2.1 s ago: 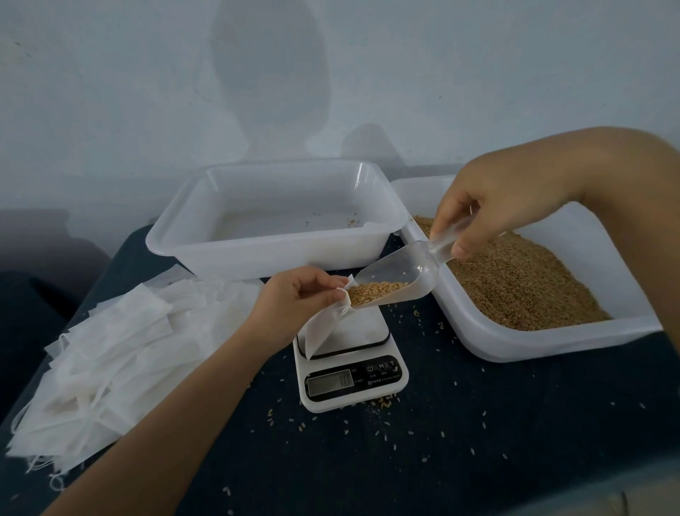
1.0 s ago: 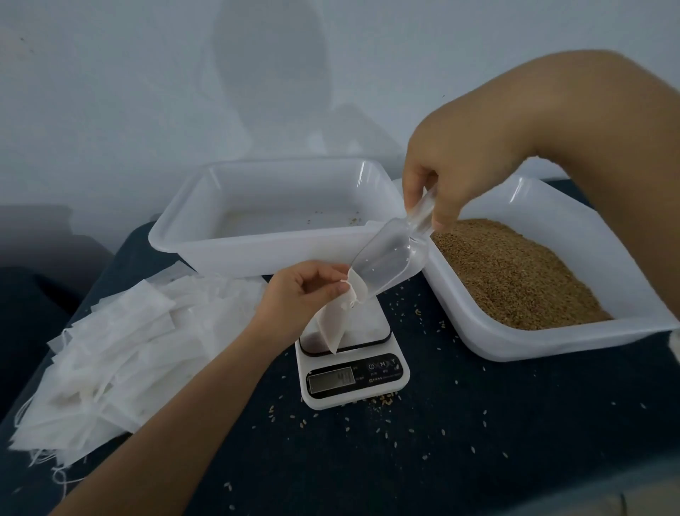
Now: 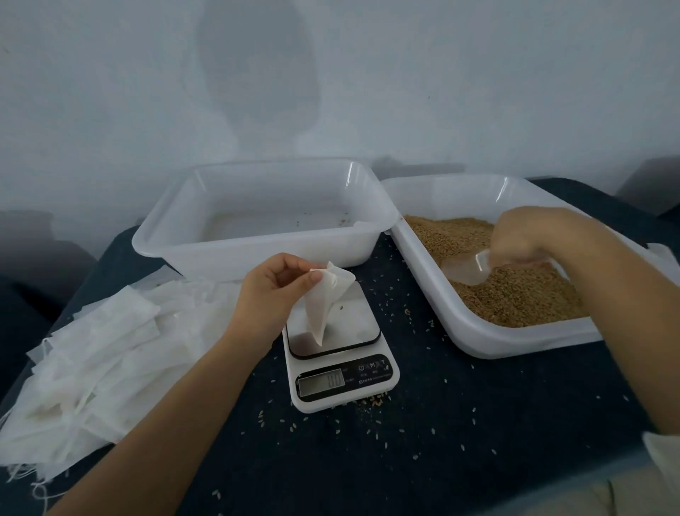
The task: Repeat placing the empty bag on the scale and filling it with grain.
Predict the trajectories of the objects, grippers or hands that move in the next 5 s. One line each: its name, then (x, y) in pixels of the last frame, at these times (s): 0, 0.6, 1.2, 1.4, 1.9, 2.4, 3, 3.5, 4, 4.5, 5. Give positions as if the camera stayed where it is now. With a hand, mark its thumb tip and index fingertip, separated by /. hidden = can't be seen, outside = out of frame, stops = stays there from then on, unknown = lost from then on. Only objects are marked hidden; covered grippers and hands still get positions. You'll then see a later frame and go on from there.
clear plastic scoop: (473, 267) (467, 228) (402, 279) (405, 282) (397, 274) (381, 257) (379, 242) (394, 216) (436, 174) (461, 228) (453, 253)
small white drawstring bag: (323, 302) (319, 300) (314, 308) (315, 312) (316, 319) (314, 317) (318, 314) (317, 300) (342, 312) stops
left hand: (319, 273)/(315, 271) (314, 271)/(314, 268) (315, 282)/(312, 279) (317, 287)/(314, 285) (330, 292)/(328, 289) (323, 285)/(320, 283) (324, 285)/(320, 283) (314, 273)/(312, 273) (354, 292)/(350, 270) (314, 275)/(305, 249) (326, 285)/(320, 264)
right hand: (484, 261)/(509, 262) (496, 233)/(495, 228) (458, 280)/(424, 264) (466, 281)/(431, 270) (443, 263)/(420, 257) (408, 237)/(402, 231) (408, 214)/(395, 200) (441, 198)/(421, 189) (464, 200)/(461, 178) (472, 239)/(476, 244) (458, 262)/(478, 278)

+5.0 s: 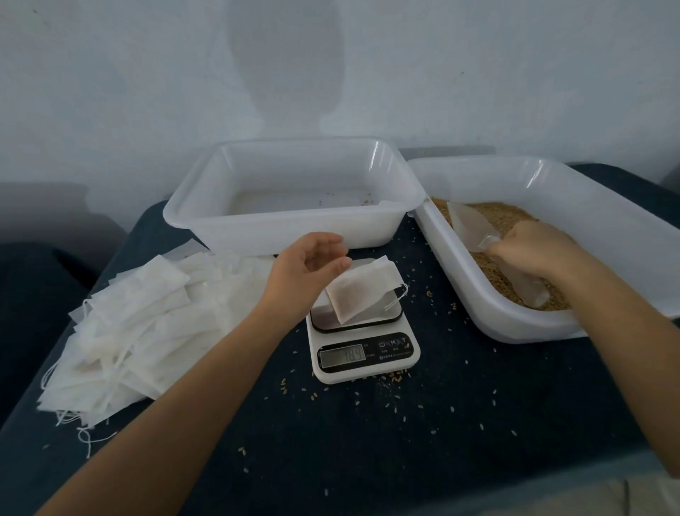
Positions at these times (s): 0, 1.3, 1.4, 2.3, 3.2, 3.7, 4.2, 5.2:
clear plastic scoop: (480, 234) (494, 237) (496, 237) (430, 269) (441, 274) (426, 273) (414, 252) (398, 214)
small white drawstring bag: (363, 290) (346, 270) (340, 267) (334, 278) (344, 293) (341, 288) (338, 288) (339, 276)
left hand: (350, 260)/(345, 238) (336, 247)/(341, 250) (330, 243)/(336, 244) (335, 254)/(340, 252) (348, 271)/(353, 274) (340, 260)/(346, 260) (344, 250)/(356, 245) (335, 238)/(347, 235)
right hand: (486, 244)/(505, 261) (503, 240)/(517, 245) (509, 242)/(521, 245) (473, 270)/(457, 261) (489, 273)/(471, 268) (472, 271)/(456, 264) (451, 244)/(442, 242) (430, 194)/(424, 178)

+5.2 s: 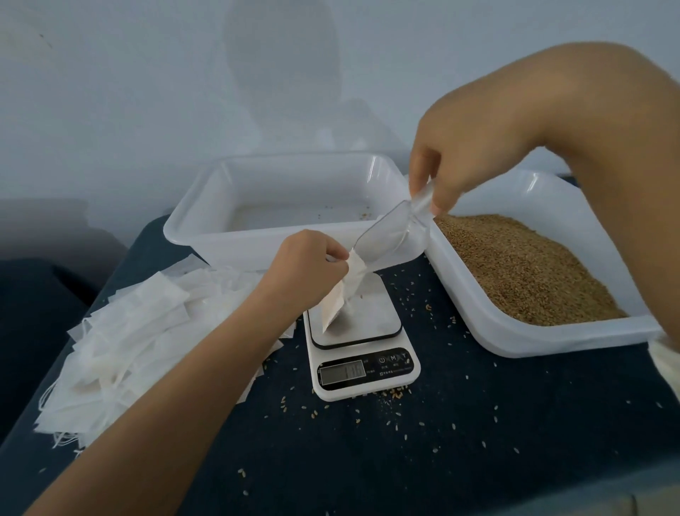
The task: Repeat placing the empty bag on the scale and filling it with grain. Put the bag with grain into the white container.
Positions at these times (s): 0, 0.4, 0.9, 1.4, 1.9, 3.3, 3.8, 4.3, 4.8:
clear plastic scoop: (397, 234) (434, 188) (450, 193) (454, 199) (485, 221) hidden hidden hidden (464, 241)
small white drawstring bag: (340, 294) (349, 290) (367, 308) (367, 308) (375, 306) (327, 173) hidden hidden hidden
small white drawstring bag: hidden hidden hidden hidden hidden hidden (247, 327) (247, 327) (272, 311)
left hand: (335, 256)/(347, 252) (346, 260)/(358, 253) (361, 270)/(361, 243) (364, 272)/(362, 245) (390, 306)/(374, 248) (271, 170)/(271, 160) (251, 307)/(257, 290) (243, 301)/(248, 282) (281, 281)/(272, 277)
right hand: (429, 215)/(422, 199) (477, 196)/(469, 179) (478, 213)/(477, 195) (480, 218)/(479, 202) (487, 230)/(496, 235) (333, 167)/(344, 171) (326, 233)/(318, 234) (299, 204)/(283, 199) (274, 284)/(278, 288)

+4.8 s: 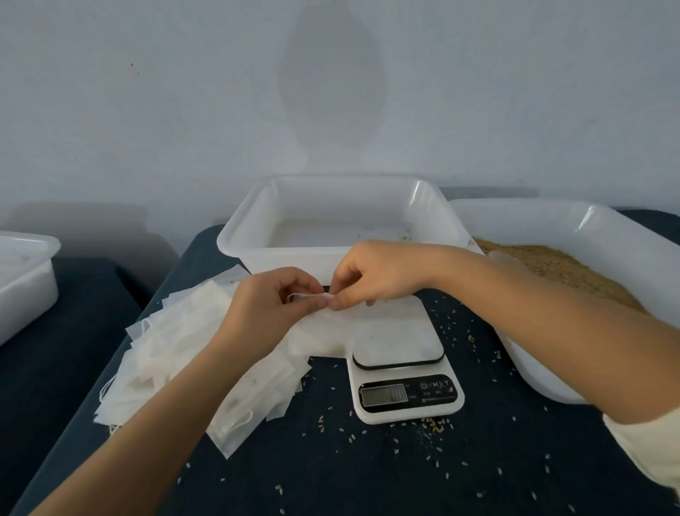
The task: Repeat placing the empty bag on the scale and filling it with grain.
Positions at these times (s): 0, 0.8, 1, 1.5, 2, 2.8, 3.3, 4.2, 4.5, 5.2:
clear plastic scoop: (508, 262) (508, 262) (508, 262) (508, 262) (521, 282) (533, 296) (524, 289) (538, 286) (542, 267) (487, 296)
small white drawstring bag: (321, 328) (385, 308) (395, 321) (392, 319) (401, 317) (403, 312) (403, 310) (397, 309) (394, 302) (397, 309)
left hand: (330, 299)/(323, 294) (371, 302)/(370, 307) (365, 322)/(381, 325) (390, 298)/(389, 298) (396, 295)/(399, 296) (392, 296)/(397, 295) (391, 296)/(394, 296) (382, 296)/(385, 296) (377, 286)/(383, 287) (387, 288)/(391, 290)
right hand: (322, 301)/(325, 305) (391, 291)/(395, 278) (403, 297)/(389, 298) (409, 304)/(406, 309) (521, 311)/(545, 313) (540, 286)/(564, 302) (529, 285)/(540, 299) (548, 286)/(555, 287) (560, 280)/(558, 261) (539, 309)/(501, 274)

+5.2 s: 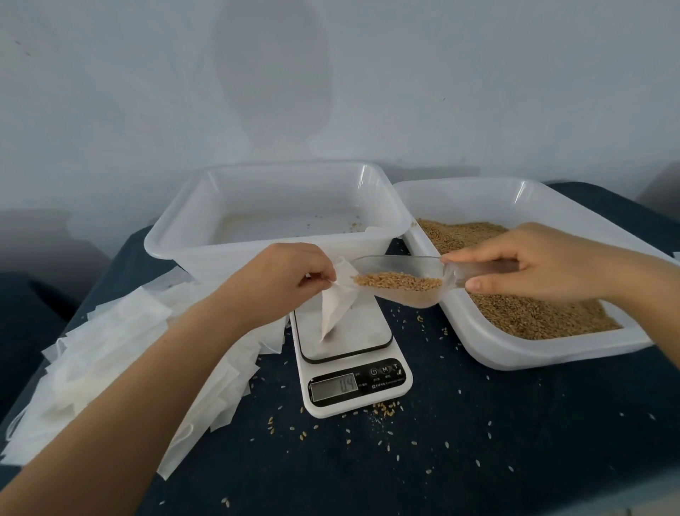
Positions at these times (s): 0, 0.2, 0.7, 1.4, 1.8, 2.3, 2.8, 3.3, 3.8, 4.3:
clear plastic scoop: (414, 280) (418, 279) (409, 276) (403, 272) (402, 270) (402, 272) (422, 278) (437, 260) (432, 269) (490, 235)
small white drawstring bag: (338, 300) (340, 303) (329, 317) (327, 321) (326, 321) (327, 320) (331, 315) (347, 334) (347, 334) (371, 345)
left hand: (327, 279)/(331, 281) (332, 285)/(337, 287) (348, 288)/(354, 287) (344, 290)/(353, 290) (342, 290)/(350, 289) (342, 287)/(348, 288) (334, 284)/(340, 282) (338, 287)/(346, 278) (340, 298)/(347, 289) (362, 332)/(392, 328)
right hand: (468, 286)/(434, 255) (469, 283)/(436, 260) (444, 265)/(416, 258) (437, 257)/(416, 253) (436, 257)/(415, 251) (437, 256)/(418, 249) (474, 287)/(441, 264) (506, 276)/(464, 247) (498, 280)/(465, 249) (535, 247)/(524, 227)

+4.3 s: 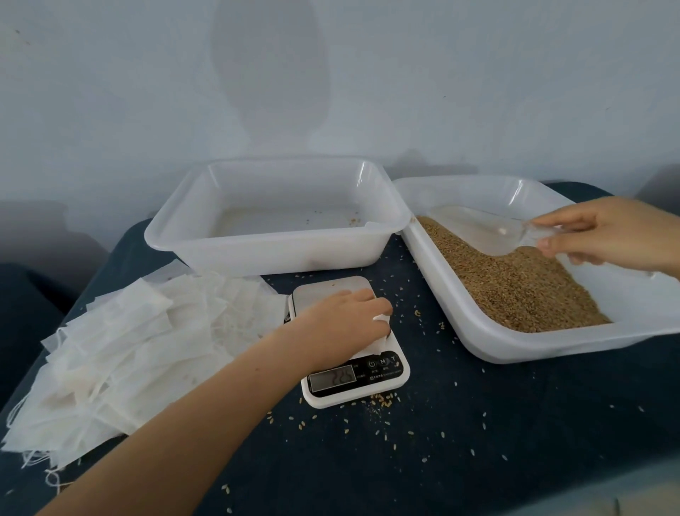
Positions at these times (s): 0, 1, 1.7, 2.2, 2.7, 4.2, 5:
clear plastic scoop: (491, 231) (495, 271) (416, 251) (403, 269) (394, 262) (414, 270) (451, 225)
small white drawstring bag: (372, 338) (341, 299) (321, 290) (325, 301) (321, 308) (345, 314) (377, 323)
left hand: (363, 326)/(392, 322) (337, 275)/(336, 280) (313, 263)/(314, 271) (324, 272)/(330, 275) (328, 272)/(335, 275) (316, 272)/(326, 250) (387, 330)/(395, 301)
right hand: (534, 244)/(524, 224) (516, 276)/(511, 265) (469, 265)/(440, 241) (444, 270)/(420, 254) (431, 252)/(410, 247) (464, 270)/(437, 255) (490, 243)/(474, 218)

